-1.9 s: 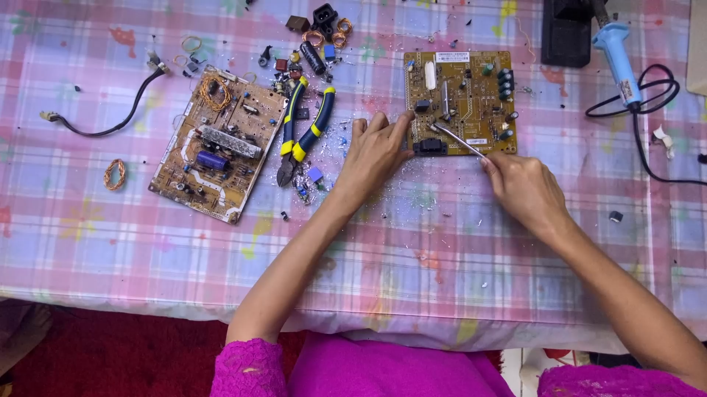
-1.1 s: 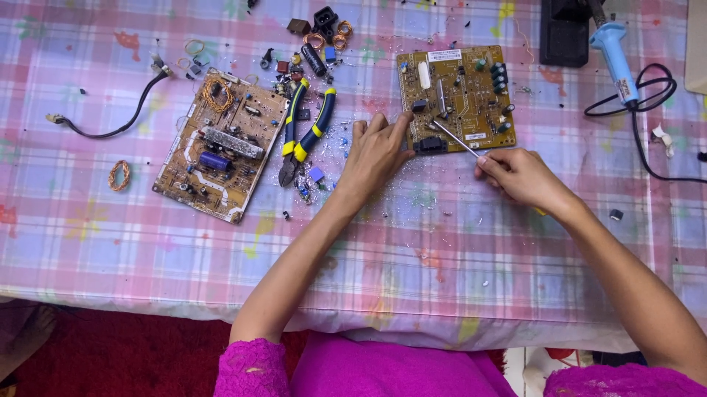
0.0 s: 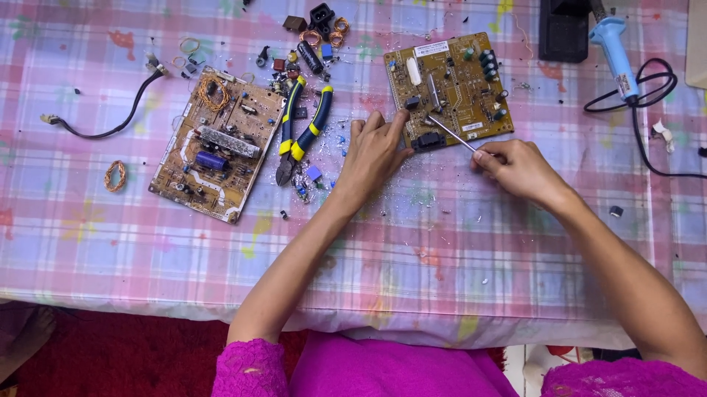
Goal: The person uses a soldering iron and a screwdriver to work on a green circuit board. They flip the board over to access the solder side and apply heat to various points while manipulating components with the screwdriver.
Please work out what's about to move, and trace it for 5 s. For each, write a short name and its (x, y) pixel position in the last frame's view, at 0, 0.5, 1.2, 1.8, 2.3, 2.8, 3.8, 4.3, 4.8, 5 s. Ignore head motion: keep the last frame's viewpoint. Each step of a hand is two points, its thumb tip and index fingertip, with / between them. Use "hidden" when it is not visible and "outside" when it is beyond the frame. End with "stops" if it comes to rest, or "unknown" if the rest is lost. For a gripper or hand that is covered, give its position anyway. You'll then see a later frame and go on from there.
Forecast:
yellow-handled screwdriver: (477, 153) (492, 151) (500, 143) (507, 127) (507, 98) (514, 86) (503, 138) (506, 111) (515, 107) (503, 106)
left hand: (410, 151)/(408, 116) (411, 152)/(404, 114) (412, 152)/(401, 111) (412, 151)/(399, 111) (413, 151)/(400, 110) (413, 152)/(398, 114) (413, 151)/(400, 117) (412, 151)/(399, 114) (415, 151)/(403, 112) (412, 141)/(397, 107)
right hand: (477, 155)/(470, 162) (494, 156)/(495, 157) (499, 151)/(497, 151) (519, 116)/(493, 111) (506, 108)/(491, 90) (518, 90)/(507, 75) (507, 146)/(491, 125) (522, 122)/(501, 101) (520, 126)/(526, 103) (496, 117)/(501, 106)

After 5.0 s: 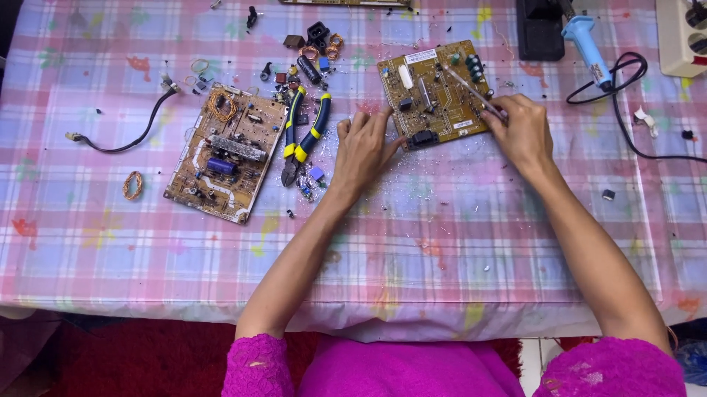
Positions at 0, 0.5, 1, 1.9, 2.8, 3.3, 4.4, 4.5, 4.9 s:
green and tan square circuit board: (437, 96) (429, 79) (417, 92) (395, 79) (403, 102) (413, 116) (406, 118) (406, 131) (410, 135)
yellow-handled screwdriver: (489, 106) (508, 52) (507, 63) (449, 103) (437, 137) (477, 155) hidden hidden (390, 133)
left hand: (406, 139)/(390, 109) (379, 128)/(365, 116) (379, 127)/(369, 124) (392, 140)/(388, 138) (388, 143)/(382, 134) (393, 137)/(390, 133) (419, 160)/(423, 148) (403, 149)/(398, 136) (370, 142)/(360, 127)
right hand: (484, 116)/(488, 106) (478, 70)/(486, 79) (479, 67)/(483, 81) (416, 103)/(418, 106) (407, 137)/(412, 138) (468, 151)/(455, 154) (441, 163)/(452, 136) (449, 172)/(456, 142) (548, 70)/(575, 63)

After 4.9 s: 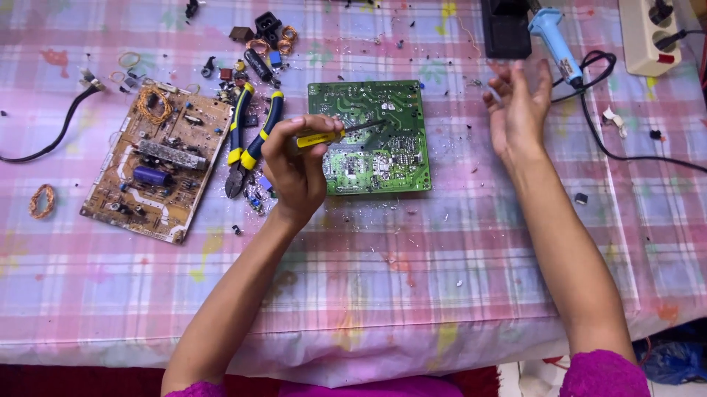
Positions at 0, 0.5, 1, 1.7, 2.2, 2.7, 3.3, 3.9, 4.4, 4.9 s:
yellow-handled screwdriver: (340, 132) (340, 130) (356, 138) (354, 138) (354, 136) (353, 137) (344, 133) (343, 133) (345, 133) (355, 140)
light blue soldering iron: (549, 30) (563, 42) (515, 87) (502, 89) (502, 89) (498, 90) (471, 53) (469, 58) (465, 60) (488, 41)
left hand: (316, 143)/(302, 125) (314, 141)/(296, 110) (339, 161)/(325, 131) (338, 158)/(327, 130) (338, 156)/(327, 129) (339, 158)/(328, 130) (329, 146)/(315, 118) (330, 143)/(314, 113) (330, 143)/(316, 114) (343, 156)/(331, 128)
right hand: (519, 64)/(545, 58) (586, 49)/(591, 40) (537, 77)/(525, 87) (529, 78)/(520, 90) (530, 77)/(520, 90) (530, 77)/(522, 89) (491, 16)/(485, 36) (496, 16)/(494, 39) (478, 49)/(478, 45) (494, 25)/(499, 22)

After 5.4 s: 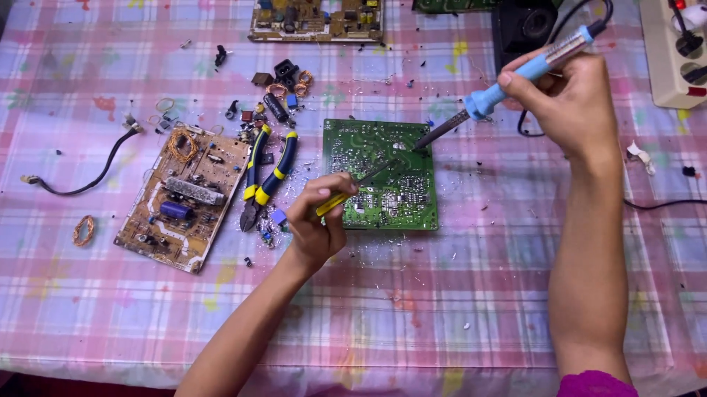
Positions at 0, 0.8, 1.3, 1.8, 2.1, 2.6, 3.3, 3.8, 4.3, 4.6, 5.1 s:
yellow-handled screwdriver: (352, 189) (356, 206) (352, 200) (354, 205) (355, 209) (357, 216) stops
light blue soldering iron: (494, 95) (486, 98) (499, 94) (494, 97) (489, 109) (492, 99) (477, 84) (473, 88) (474, 90) (477, 85) (467, 87)
left hand: (335, 205)/(326, 196) (342, 223)/(336, 224) (333, 218)/(323, 215) (339, 219)/(331, 219) (343, 223)/(335, 221) (350, 226)/(348, 222) (349, 225)/(344, 221) (349, 225)/(344, 218) (350, 228)/(345, 222) stops
right hand: (500, 76)/(503, 73) (492, 80)/(495, 79) (507, 63)/(510, 76) (500, 70)/(505, 76) (491, 101)/(497, 92) (493, 87)/(500, 78) (480, 63)/(485, 64) (477, 68)/(485, 62) (480, 72)/(488, 66) (482, 56)/(497, 62) (471, 63)/(490, 66)

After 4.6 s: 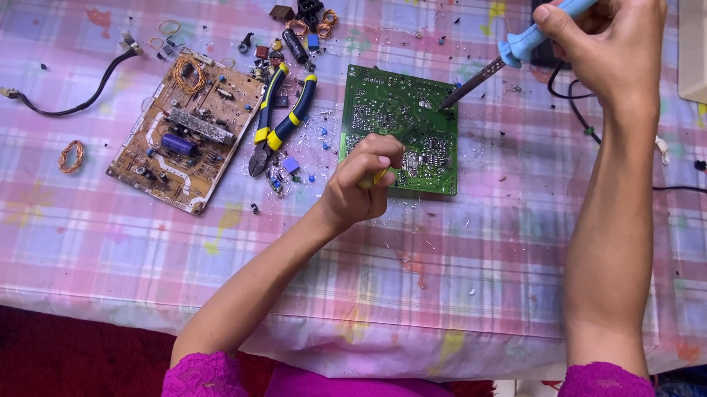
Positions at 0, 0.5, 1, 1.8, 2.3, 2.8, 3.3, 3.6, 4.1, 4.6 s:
light blue soldering iron: (527, 41) (517, 41) (516, 41) (515, 43) (517, 40) (513, 43) (514, 43) (525, 49) (567, 98) (556, 101)
left hand: (386, 175)/(384, 166) (386, 175)/(386, 167) (392, 178)/(390, 174) (391, 178)/(388, 172) (392, 181)/(391, 172) (392, 179)/(389, 171) (391, 178)/(390, 170) (391, 178)/(390, 167) (378, 159)/(373, 150) (379, 164)/(376, 156)
right hand: (539, 8)/(554, 16) (527, 14)/(547, 19) (526, 13)/(551, 15) (521, 17)/(543, 19) (523, 14)/(544, 17) (522, 22)/(532, 19) (518, 22)/(534, 17) (537, 17)/(539, 26) (601, 80)/(599, 90) (587, 84)/(585, 92)

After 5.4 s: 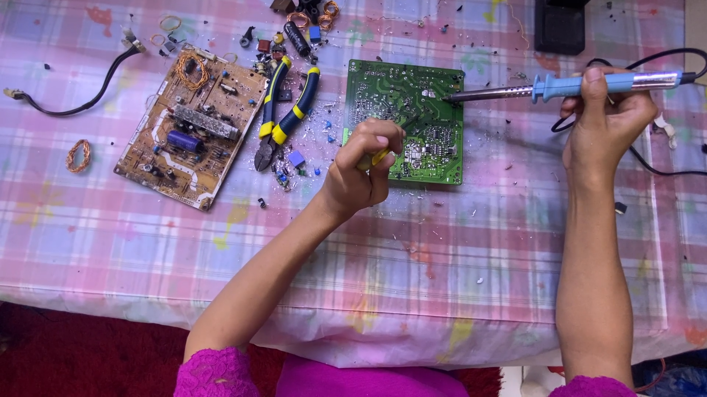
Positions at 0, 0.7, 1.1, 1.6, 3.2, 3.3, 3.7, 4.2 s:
yellow-handled screwdriver: (393, 143) (385, 134) (380, 128) stops
light blue soldering iron: (561, 87) (545, 44) (525, 26) (527, 30) (516, 34) (516, 34) (513, 34) (639, 13)
left hand: (384, 154)/(381, 148) (375, 143)/(371, 135) (371, 138)/(367, 130) (371, 137)/(368, 134) (370, 137)/(363, 129) (370, 136)/(364, 129) (370, 136)/(363, 127) (367, 133)/(360, 124)
right hand: (593, 67)/(591, 78) (564, 18)/(564, 19) (534, 1)/(546, 4) outside/(552, 20) (522, 15)/(536, 23) (522, 14)/(535, 23) (519, 15)/(531, 20) outside/(672, 19)

